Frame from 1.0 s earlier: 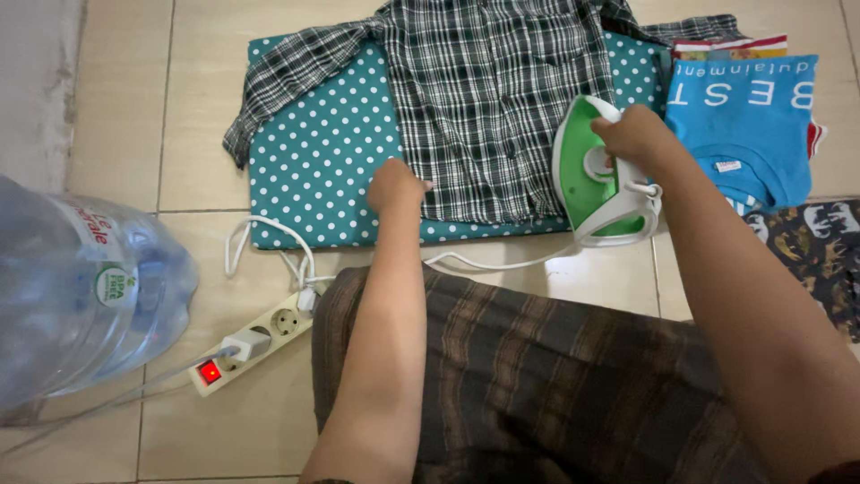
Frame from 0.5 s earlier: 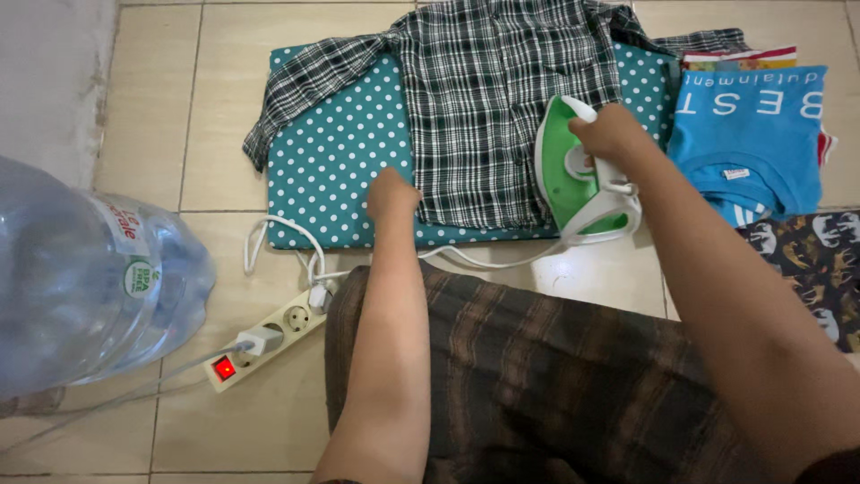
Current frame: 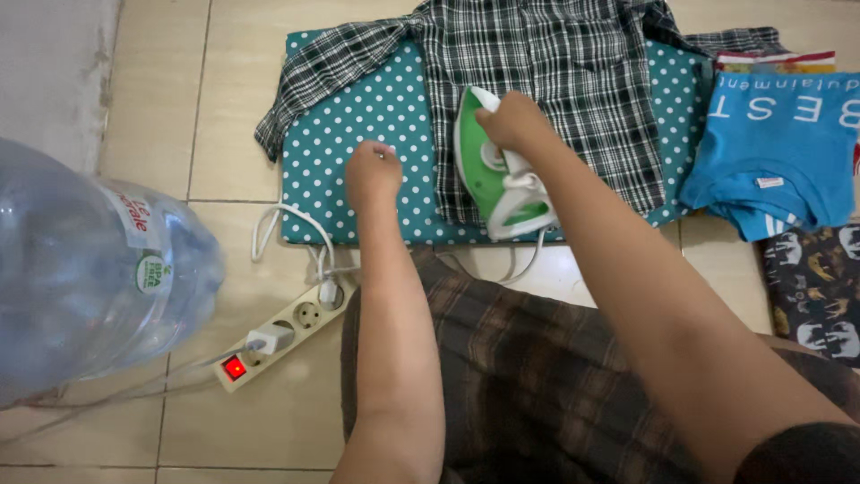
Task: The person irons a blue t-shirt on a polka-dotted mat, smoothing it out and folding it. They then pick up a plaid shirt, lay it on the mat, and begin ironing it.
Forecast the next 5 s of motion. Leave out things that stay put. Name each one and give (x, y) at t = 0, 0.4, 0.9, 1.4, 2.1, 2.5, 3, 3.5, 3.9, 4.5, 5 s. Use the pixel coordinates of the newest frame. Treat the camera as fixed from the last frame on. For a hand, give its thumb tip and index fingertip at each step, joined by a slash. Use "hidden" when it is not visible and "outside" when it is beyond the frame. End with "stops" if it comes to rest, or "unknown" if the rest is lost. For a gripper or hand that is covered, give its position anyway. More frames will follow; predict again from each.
green and white iron: (500, 168) (482, 193) (507, 191) (504, 171) (499, 198) (498, 164) (496, 157) (495, 147) (491, 97) (504, 178) (491, 109)
left hand: (389, 151)/(386, 154) (386, 150)/(389, 148) (398, 141)/(398, 138) (407, 139)/(408, 135) (412, 141)/(412, 137) (419, 136)/(420, 130) (422, 136)/(422, 130) (424, 137)/(423, 131) (427, 136)/(425, 131) (417, 139)/(418, 131) (413, 135)/(415, 128)
right hand: (480, 116)/(503, 120) (459, 150)/(484, 150) (492, 147)/(516, 150) (491, 122)/(513, 125) (483, 155)/(506, 153) (485, 114)/(506, 118) (481, 106)/(502, 115) (478, 94)/(502, 103) (476, 42)/(492, 56) (488, 131)/(509, 140) (477, 52)/(499, 59)

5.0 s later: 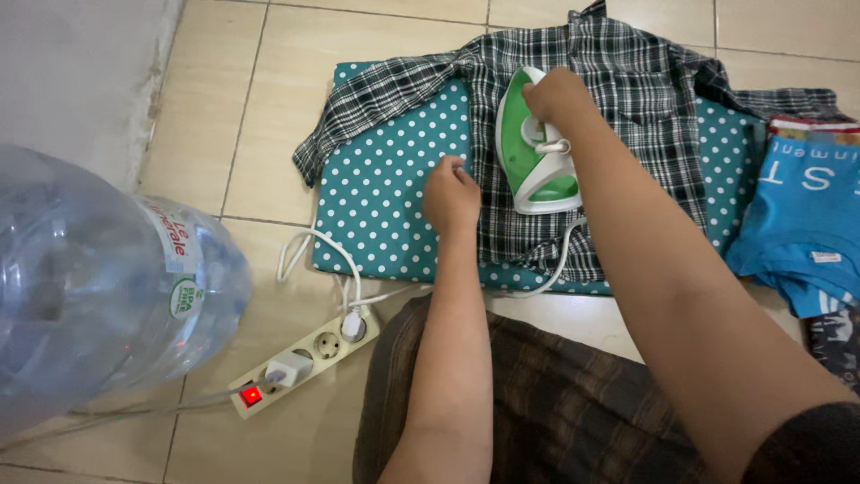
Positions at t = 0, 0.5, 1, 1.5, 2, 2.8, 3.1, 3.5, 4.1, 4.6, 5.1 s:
green and white iron: (536, 145) (548, 220) (642, 225) (639, 159) (658, 235) (418, 125) (388, 159) (377, 165) (378, 178) (371, 177) (371, 177)
black and white plaid shirt: (586, 141) (586, 141) (586, 141) (586, 141) (586, 141) (586, 141) (586, 141) (586, 146) (601, 165) (590, 158) (579, 164)
left hand: (457, 169)/(459, 162) (465, 170)/(466, 158) (557, 184)/(542, 144) (551, 191)/(536, 153) (542, 195)/(529, 158) (440, 222)/(414, 172) (417, 228)/(402, 195) (413, 223)/(389, 207) (436, 237)/(411, 227) (501, 159)/(483, 145) (437, 102)/(407, 119)
right hand: (528, 90)/(549, 96) (540, 176)/(560, 187) (641, 174)/(664, 189) (644, 103)/(663, 117) (661, 188)/(684, 202) (421, 185)/(425, 160) (392, 222)/(397, 190) (549, 253)/(545, 217) (594, 298)/(596, 277) (552, 285)/(557, 249) (488, 187)/(491, 157)

